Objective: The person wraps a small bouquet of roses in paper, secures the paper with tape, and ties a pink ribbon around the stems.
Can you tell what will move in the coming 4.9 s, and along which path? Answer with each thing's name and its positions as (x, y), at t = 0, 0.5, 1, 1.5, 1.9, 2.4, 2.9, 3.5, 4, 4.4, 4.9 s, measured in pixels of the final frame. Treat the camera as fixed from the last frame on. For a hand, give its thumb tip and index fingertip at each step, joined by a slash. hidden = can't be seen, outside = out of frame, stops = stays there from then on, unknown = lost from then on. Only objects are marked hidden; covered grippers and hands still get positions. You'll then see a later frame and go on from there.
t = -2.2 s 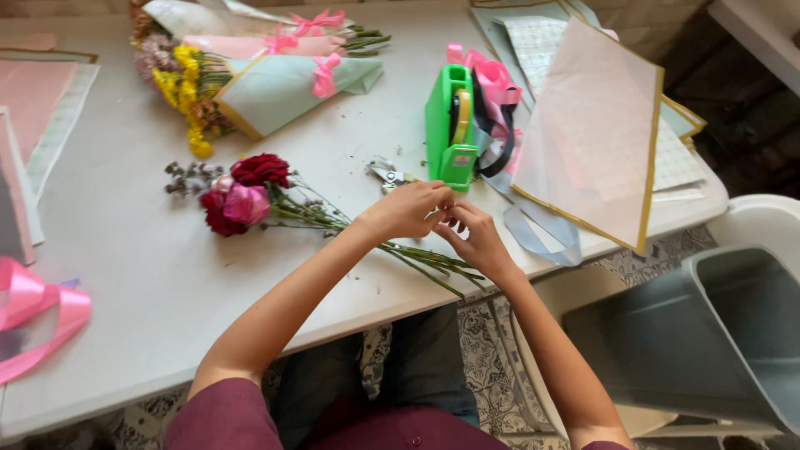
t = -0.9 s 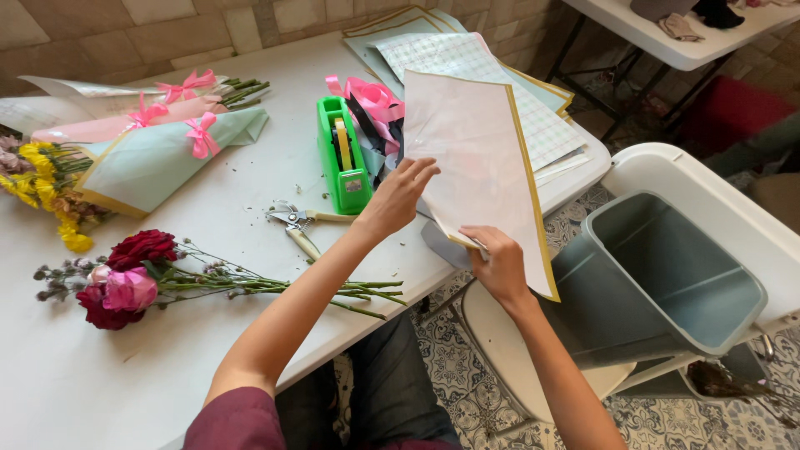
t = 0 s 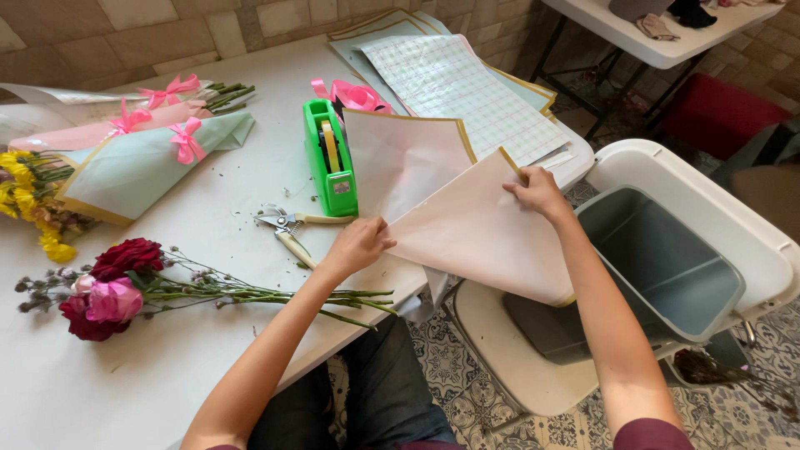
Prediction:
pale pink gold-edged wrapping paper: (452, 206) (460, 206) (461, 213) (464, 212) (457, 208) (459, 210) (456, 202) (307, 202) (230, 250) (231, 267) (216, 271)
left hand: (393, 241)/(384, 234) (405, 218)/(402, 209) (391, 253)/(398, 226) (395, 236)/(400, 212) (393, 229)/(394, 224) (393, 254)/(395, 234) (395, 209)/(403, 214) (250, 266)/(263, 258) (172, 344)/(187, 331) (175, 375)/(144, 404) (202, 349)/(185, 346)
right hand: (504, 186)/(516, 186) (421, 256)/(426, 232) (423, 259)/(446, 231) (434, 253)/(440, 232) (421, 264)/(434, 232) (424, 257)/(429, 241) (447, 243)/(437, 227) (321, 266)/(306, 253) (245, 309)/(228, 305) (255, 320)/(237, 314) (245, 327)/(222, 321)

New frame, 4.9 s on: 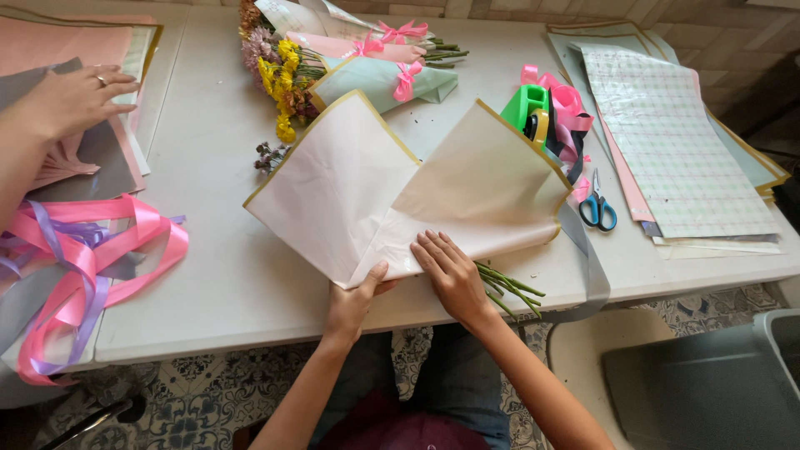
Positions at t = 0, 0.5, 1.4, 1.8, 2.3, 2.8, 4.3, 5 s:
bouquet of red and pink roses: (270, 157) (270, 157) (346, 195) (347, 196) (329, 205) (305, 198) (435, 136) (427, 139)
pale pink gold-edged wrapping paper: (402, 200) (455, 201) (506, 172) (507, 166) (496, 173) (461, 181) (435, 216) (415, 213)
left hand: (387, 259)/(364, 249) (428, 237)/(392, 174) (407, 243)/(420, 222) (409, 248)/(421, 232) (397, 250)/(413, 238) (386, 241)/(396, 243) (411, 222)/(418, 191) (410, 234)/(394, 209)
right hand: (427, 259)/(410, 245) (403, 241)/(404, 219) (450, 178)/(447, 170) (449, 176)/(447, 170) (430, 188)/(431, 180) (402, 235)/(409, 224) (459, 212)/(467, 196) (455, 214)/(462, 200)

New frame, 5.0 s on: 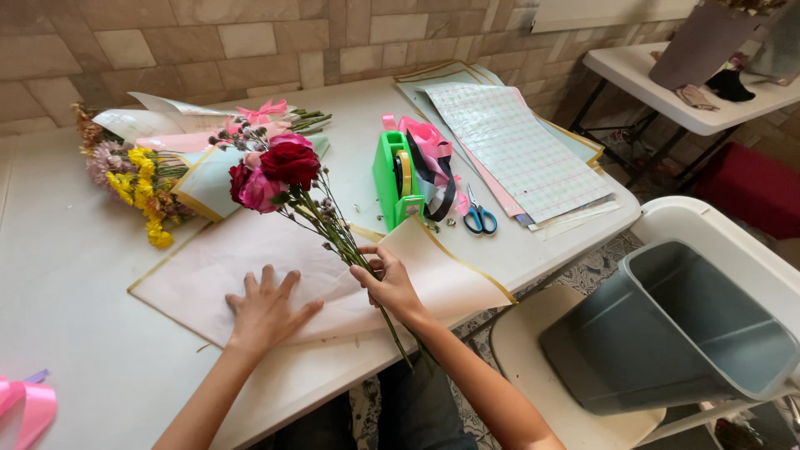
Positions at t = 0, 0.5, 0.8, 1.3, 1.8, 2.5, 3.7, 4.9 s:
bouquet of red and pink roses: (306, 206) (295, 210) (294, 213) (283, 220) (279, 219) (291, 230) (288, 247) (304, 243)
pale pink gold-edged wrapping paper: (319, 278) (307, 273) (298, 275) (305, 284) (297, 280) (296, 267) (293, 293) (291, 311)
left hand: (318, 300)/(297, 280) (293, 283)/(285, 290) (277, 291)/(265, 286) (297, 297)/(304, 275) (293, 298)/(297, 275) (287, 283)/(294, 261) (298, 307)/(288, 283) (305, 340)/(292, 293)
right hand: (353, 267)/(357, 252) (344, 273)/(347, 258) (336, 284)/(343, 260) (333, 290)/(336, 265) (326, 289)/(330, 265) (339, 297)/(342, 276) (341, 314)/(341, 290) (346, 304)/(348, 285)

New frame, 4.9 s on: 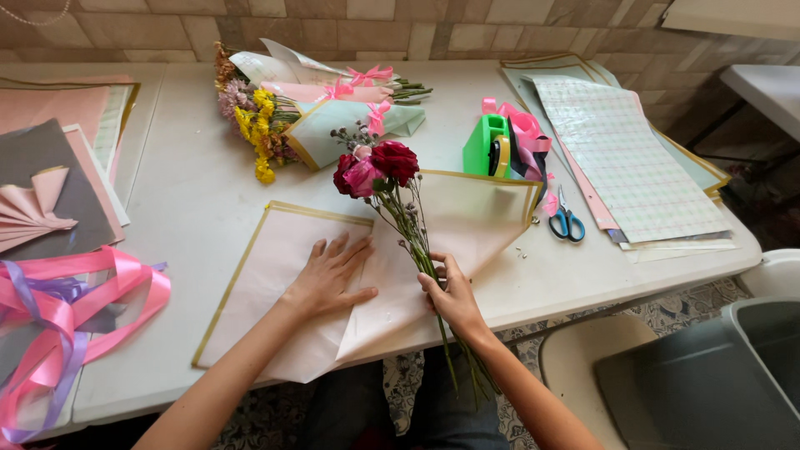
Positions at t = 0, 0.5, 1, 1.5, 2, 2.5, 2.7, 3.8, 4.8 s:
bouquet of red and pink roses: (395, 205) (377, 224) (383, 226) (383, 222) (386, 232) (400, 238) (401, 243) (446, 367) (454, 378)
pale pink gold-edged wrapping paper: (369, 266) (372, 270) (372, 270) (372, 270) (372, 270) (377, 269) (377, 268) (425, 232) (428, 230)
left hand: (376, 296)/(372, 250) (384, 299)/(376, 256) (392, 300)/(385, 257) (393, 300)/(384, 257) (395, 297)/(382, 262) (385, 352)/(396, 330) (378, 344)/(397, 331) (436, 294)/(414, 267) (439, 299)/(429, 277)
right hand: (422, 272)/(426, 256) (410, 287)/(418, 272) (407, 283)/(412, 269) (403, 284)/(411, 263) (405, 296)/(400, 267) (409, 286)/(402, 263) (406, 286)/(403, 268) (415, 302)/(419, 287) (427, 297)/(433, 276)

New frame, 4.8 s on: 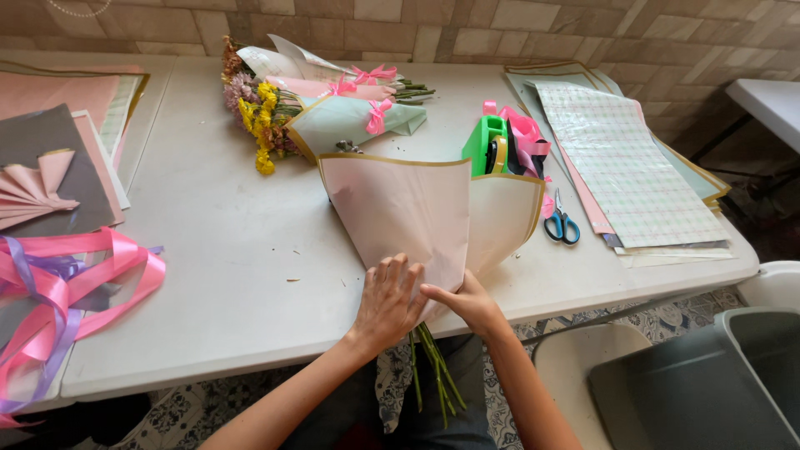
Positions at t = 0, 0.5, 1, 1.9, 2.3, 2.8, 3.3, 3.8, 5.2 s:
left hand: (429, 291)/(421, 269) (424, 287)/(422, 262) (425, 291)/(423, 256) (419, 262)/(415, 249) (420, 262)/(426, 237) (409, 261)/(424, 229) (411, 257)/(421, 237) (420, 257)/(423, 228) (408, 258)/(417, 225)
right hand: (419, 289)/(426, 268) (428, 290)/(467, 244) (425, 295)/(467, 248) (436, 296)/(443, 244) (428, 294)/(442, 242) (410, 292)/(405, 248) (426, 304)/(410, 252) (420, 288)/(479, 252) (387, 300)/(387, 255)

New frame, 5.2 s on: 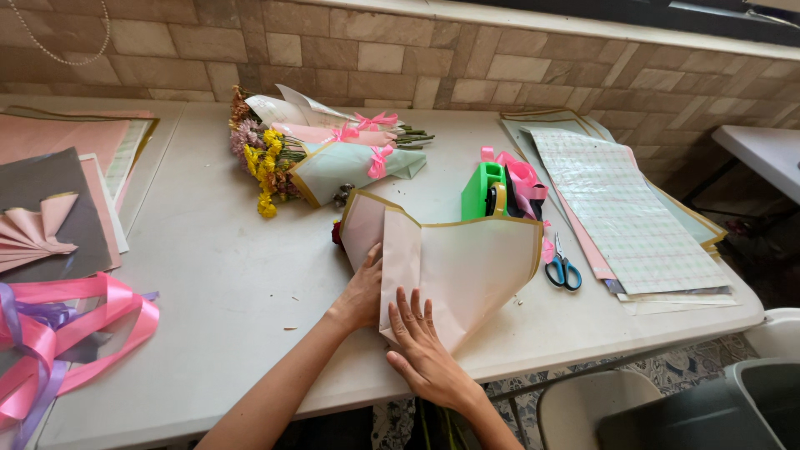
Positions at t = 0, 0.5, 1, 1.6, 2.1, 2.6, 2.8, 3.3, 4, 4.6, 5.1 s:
bouquet of red and pink roses: (438, 423) (438, 423) (438, 423) (438, 423) (438, 423) (438, 423) (438, 423) (438, 423) (438, 423) (438, 423) (394, 265)
pale pink gold-edged wrapping paper: (435, 269) (434, 268) (431, 268) (431, 270) (429, 272) (430, 274) (432, 274) (436, 278) (432, 275) (429, 285) (425, 285)
left hand: (408, 304)/(418, 270) (403, 291)/(416, 273) (394, 258)/(383, 222) (391, 256)/(396, 241) (390, 258)/(396, 243) (415, 292)/(427, 267) (416, 293)/(426, 265) (418, 286)/(430, 266) (397, 295)/(405, 271) (381, 269)/(347, 265) (380, 274)/(348, 282)
right hand: (387, 352)/(388, 304) (388, 355)/(387, 304) (384, 357)/(380, 308) (377, 381)/(355, 349) (388, 343)/(383, 303) (378, 358)/(384, 302) (378, 359)/(381, 305) (379, 362)/(371, 313) (404, 327)/(403, 308) (373, 334)/(378, 293) (398, 333)/(402, 302)

